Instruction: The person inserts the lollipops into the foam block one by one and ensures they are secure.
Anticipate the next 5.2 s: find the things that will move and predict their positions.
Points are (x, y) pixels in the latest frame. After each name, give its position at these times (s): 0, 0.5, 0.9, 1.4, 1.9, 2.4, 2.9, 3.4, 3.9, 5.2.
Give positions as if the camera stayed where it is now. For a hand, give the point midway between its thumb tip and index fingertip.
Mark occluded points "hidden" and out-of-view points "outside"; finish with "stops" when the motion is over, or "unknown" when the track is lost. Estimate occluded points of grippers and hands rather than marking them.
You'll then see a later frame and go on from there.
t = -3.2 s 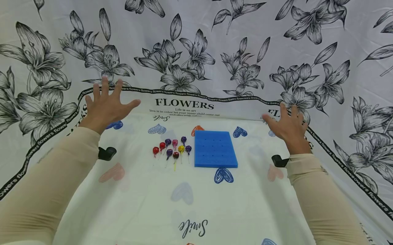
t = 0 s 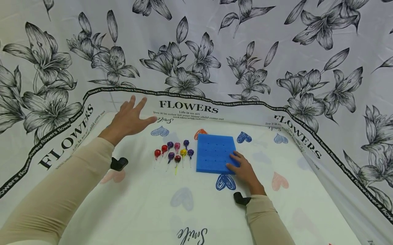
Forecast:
red lollipop: (157, 154) (157, 154) (157, 154) (157, 154) (157, 154) (157, 154) (157, 154) (157, 153) (155, 144) (186, 106)
left hand: (146, 107) (147, 107) (145, 108) (149, 119) (153, 132) (156, 140) (154, 146) (154, 151) (151, 143) (183, 105)

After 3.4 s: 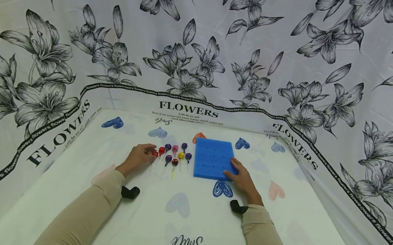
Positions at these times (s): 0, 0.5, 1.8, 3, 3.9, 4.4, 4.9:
red lollipop: (155, 155) (153, 146) (189, 110) (209, 131) (223, 139) (225, 141) (225, 143)
left hand: (151, 152) (148, 144) (185, 108) (205, 130) (219, 138) (222, 139) (222, 142)

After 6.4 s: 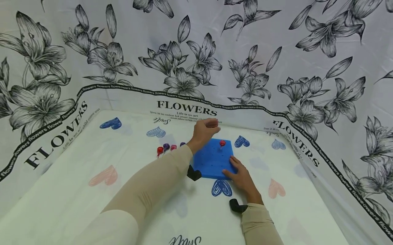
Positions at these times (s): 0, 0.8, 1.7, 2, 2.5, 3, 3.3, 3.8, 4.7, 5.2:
red lollipop: (160, 150) (160, 150) (160, 150) (160, 150) (160, 150) (160, 150) (160, 150) (157, 142) (164, 130) (182, 120)
left hand: (215, 124) (195, 102) (163, 120) (160, 126) (156, 138) (156, 145) (157, 147) (153, 140) (161, 129) (179, 118)

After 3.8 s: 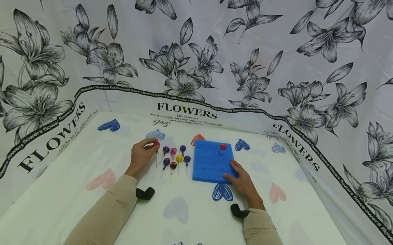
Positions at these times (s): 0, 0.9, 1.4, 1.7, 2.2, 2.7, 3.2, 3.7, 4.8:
red lollipop: (157, 145) (165, 133) (184, 123) (194, 120) (207, 126) (214, 132) (215, 139) (216, 142) (217, 145)
left hand: (153, 143) (161, 131) (180, 121) (191, 119) (204, 124) (211, 131) (211, 137) (213, 141) (214, 145)

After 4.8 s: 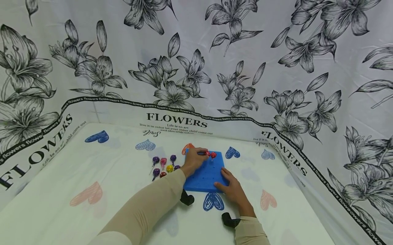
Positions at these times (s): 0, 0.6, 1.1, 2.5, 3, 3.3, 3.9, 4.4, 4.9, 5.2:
purple lollipop: (156, 161) (156, 161) (156, 161) (156, 161) (156, 161) (156, 161) (156, 161) (157, 160) (151, 152) (152, 147)
left hand: (204, 154) (202, 145) (193, 130) (158, 130) (154, 143) (151, 147) (150, 154) (153, 157) (148, 151) (149, 147)

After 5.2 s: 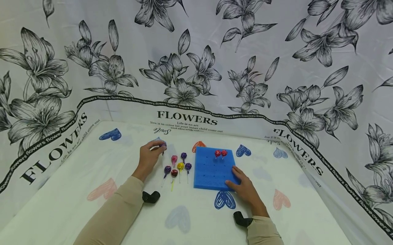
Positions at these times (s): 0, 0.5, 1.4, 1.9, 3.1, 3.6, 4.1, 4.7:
purple lollipop: (163, 144) (180, 140) (207, 139) (208, 145) (208, 149) stops
left hand: (161, 145) (176, 137) (203, 138) (204, 144) (205, 149) (200, 141) (189, 130) (171, 134)

